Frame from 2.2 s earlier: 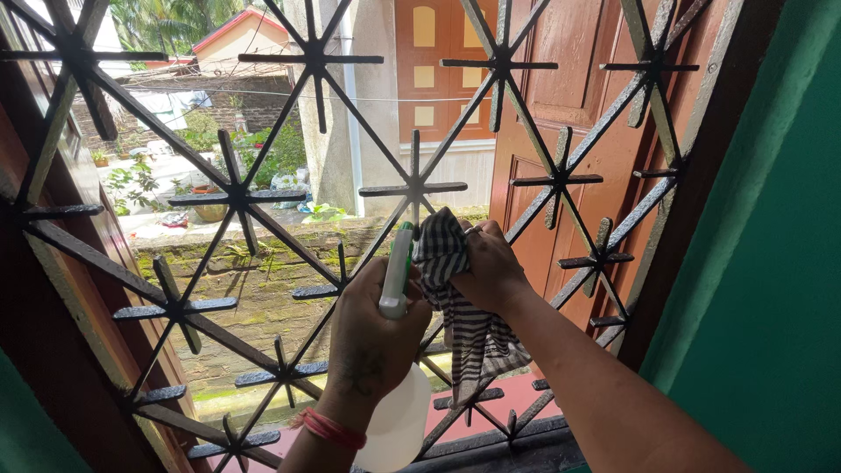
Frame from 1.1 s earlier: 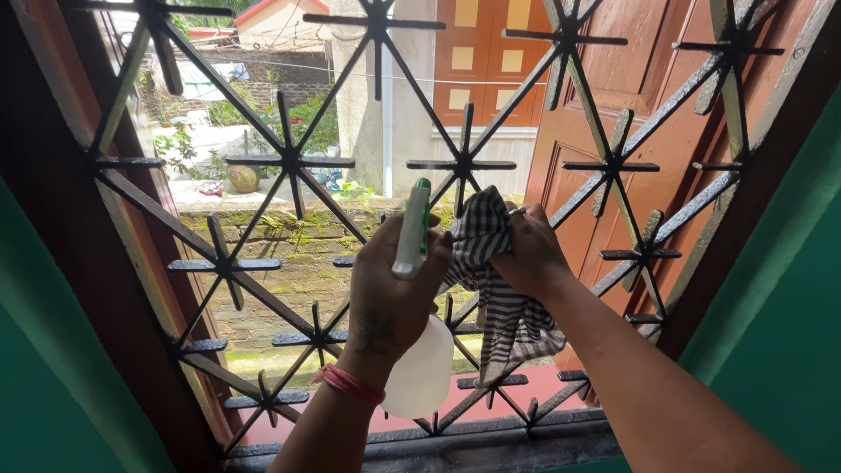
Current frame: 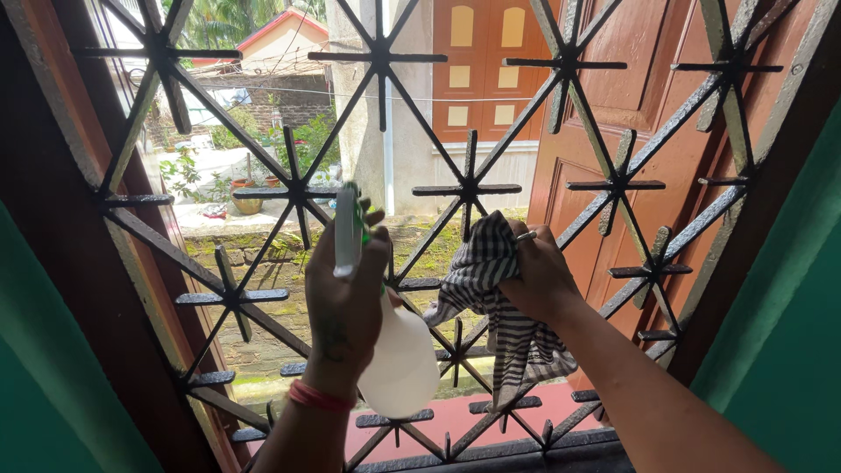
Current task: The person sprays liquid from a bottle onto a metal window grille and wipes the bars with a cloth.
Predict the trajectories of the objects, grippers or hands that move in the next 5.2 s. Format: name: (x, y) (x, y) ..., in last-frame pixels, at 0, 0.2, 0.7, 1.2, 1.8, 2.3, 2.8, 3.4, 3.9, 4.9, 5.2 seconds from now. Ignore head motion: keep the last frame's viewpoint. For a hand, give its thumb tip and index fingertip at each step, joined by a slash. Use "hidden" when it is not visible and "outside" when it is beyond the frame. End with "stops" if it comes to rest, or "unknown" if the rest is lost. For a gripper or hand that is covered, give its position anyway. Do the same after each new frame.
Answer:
translucent spray bottle with green and white nozzle: (390, 335) (377, 304) (389, 345) stops
black and white striped cloth: (503, 302) (500, 301) (495, 296) (489, 238) (458, 209) (469, 251) (452, 310) (473, 351) (454, 250) (500, 287) (539, 291)
left hand: (382, 237)/(362, 201) (381, 214)/(354, 187) (395, 263)/(360, 223) (405, 273)/(370, 253) (403, 278)/(367, 255) (406, 310)/(366, 262) (404, 314)/(369, 262) (405, 304)/(369, 259) (404, 305)/(372, 257) (403, 309)/(366, 257) (401, 308)/(366, 261)
right hand: (500, 276)/(501, 224) (499, 274)/(503, 226) (497, 270)/(496, 225) (511, 180)/(523, 154) (435, 166)/(425, 133) (436, 197)/(418, 152) (407, 273)/(397, 212) (448, 281)/(447, 240) (430, 216)/(449, 176) (506, 260)/(514, 228) (533, 262)/(540, 252)

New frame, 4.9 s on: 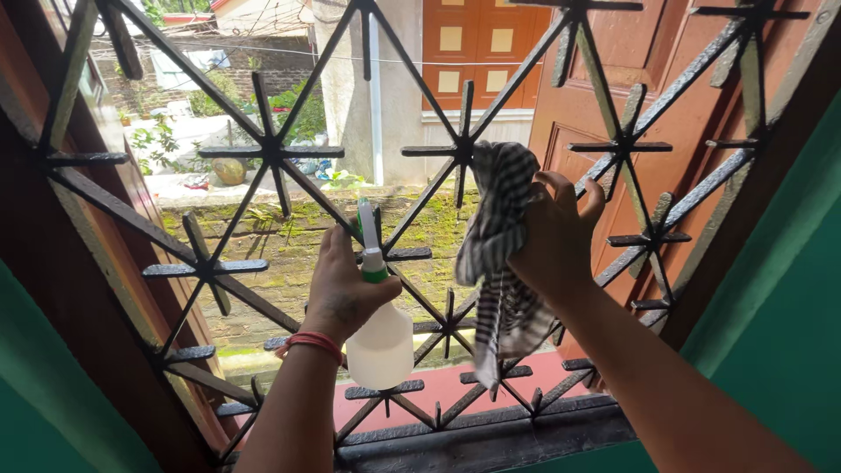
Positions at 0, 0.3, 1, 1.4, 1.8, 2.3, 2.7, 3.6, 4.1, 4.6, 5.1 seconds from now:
black and white striped cloth: (499, 256) (541, 260) (576, 312) (456, 256) (434, 239) (444, 259) (517, 197) (513, 164) (425, 116) (451, 214) (534, 160)
right hand: (506, 227)/(515, 192) (536, 228)/(544, 217) (559, 265)/(535, 199) (467, 191)/(493, 177) (437, 195)/(477, 183) (445, 207)/(490, 188) (517, 154)/(563, 138) (539, 86)/(566, 56) (421, 110)/(424, 41) (465, 215)/(430, 181) (542, 93)/outside

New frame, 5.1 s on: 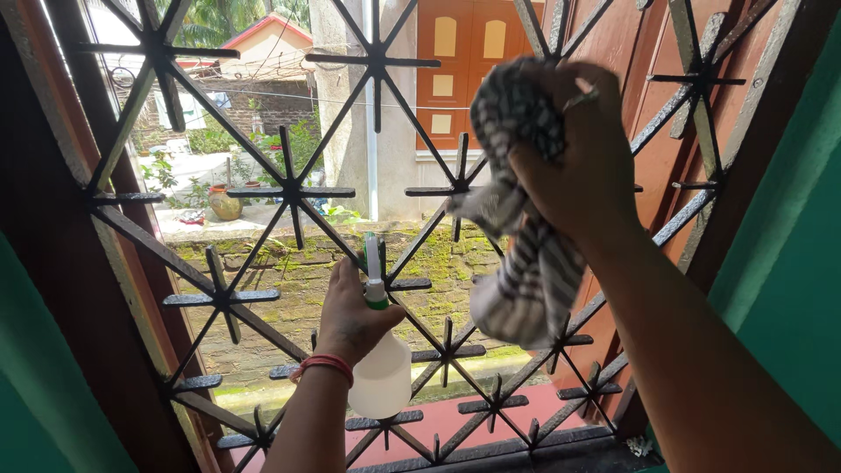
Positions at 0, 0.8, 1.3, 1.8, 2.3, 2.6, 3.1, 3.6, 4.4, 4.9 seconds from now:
black and white striped cloth: (523, 204) (534, 328) (505, 165) (489, 298) (415, 311) (467, 349) (434, 354) (428, 349) (510, 360) (462, 244)
right hand: (528, 149)/(538, 75) (524, 281)/(514, 231) (511, 148)/(526, 72) (450, 236)/(439, 185) (407, 317)/(401, 260) (448, 317)/(453, 274) (411, 283)/(413, 275) (416, 296)/(432, 262) (505, 315)/(503, 285) (469, 217)/(503, 180)

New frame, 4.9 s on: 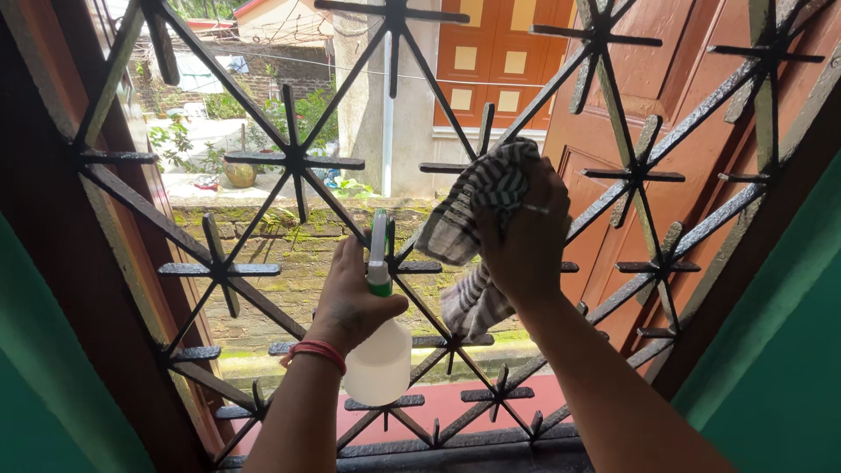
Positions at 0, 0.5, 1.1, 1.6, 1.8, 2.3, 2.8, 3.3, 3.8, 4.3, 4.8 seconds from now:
black and white striped cloth: (476, 230) (527, 320) (600, 191) (563, 327) (455, 231) (456, 358) (425, 283) (429, 225) (419, 254) (416, 253) (436, 333)
left hand: (402, 301)/(370, 241) (399, 307)/(367, 244) (400, 304)/(372, 246) (397, 305)/(370, 247) (406, 299)/(368, 239) (398, 308)/(369, 236) (403, 309)/(369, 247) (397, 308)/(370, 268) (409, 313)/(377, 271) (424, 300)/(384, 280) (405, 304)/(374, 275)
right hand: (486, 201)/(527, 161) (522, 295)/(542, 247) (609, 187)/(655, 131) (550, 231)/(537, 186) (467, 167)/(483, 124) (450, 298)/(417, 266) (429, 301)/(428, 246) (428, 202)/(434, 140) (426, 263)/(411, 209) (420, 273)/(407, 225) (423, 312)/(419, 265)

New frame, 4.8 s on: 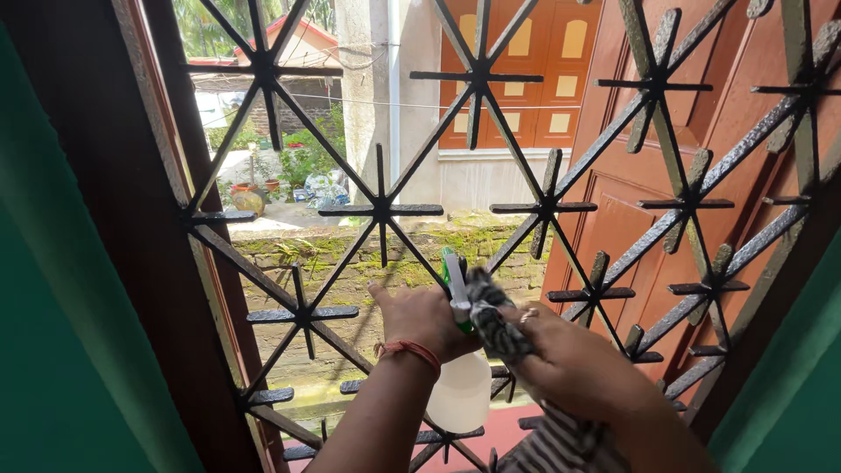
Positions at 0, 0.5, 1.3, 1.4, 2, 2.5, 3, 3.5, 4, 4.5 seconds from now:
black and white striped cloth: (526, 374) (437, 283) (470, 298) (460, 285) (531, 204) (560, 286) (516, 299) (550, 340) (500, 355) (561, 291)
left hand: (486, 345)/(448, 315) (442, 322)/(432, 313) (446, 316)/(434, 313) (454, 318)/(438, 307) (475, 353)/(442, 334) (478, 352)/(445, 334) (477, 355)/(445, 333) (475, 356)/(444, 336) (482, 357)/(445, 324) (492, 359)/(413, 303)
right hand: (512, 354)/(499, 307) (388, 223)/(400, 208) (446, 193)/(429, 200) (485, 187)/(469, 170) (526, 210)/(541, 143) (575, 233)/(567, 186) (512, 275)/(504, 220) (537, 280)/(510, 248) (481, 316)/(482, 283) (553, 258)/(542, 198)

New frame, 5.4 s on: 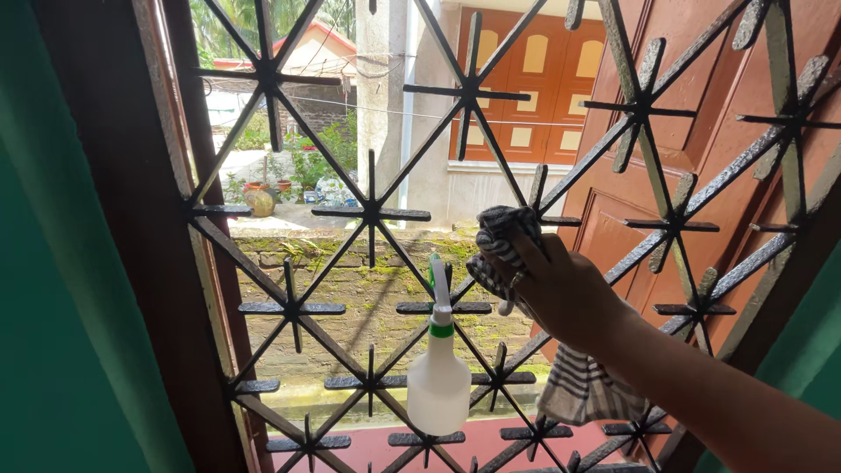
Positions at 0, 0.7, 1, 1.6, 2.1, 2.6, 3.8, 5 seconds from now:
black and white striped cloth: (539, 302) (548, 249) (494, 252) (535, 321) (519, 292) (474, 284) (536, 372) (486, 334)
left hand: (540, 400)/(504, 359) (554, 437)/(541, 403) (426, 236)/(416, 224) (427, 252)/(412, 267) (425, 252)/(429, 258) (424, 242)/(425, 274) (428, 248)/(428, 277) (426, 252)/(425, 278)
right hand: (524, 288)/(491, 253) (527, 179)/(491, 122) (508, 244)/(480, 199) (519, 259)/(510, 228) (541, 258)/(527, 220) (464, 304)/(462, 255) (511, 357)/(510, 313) (479, 302)/(484, 254)

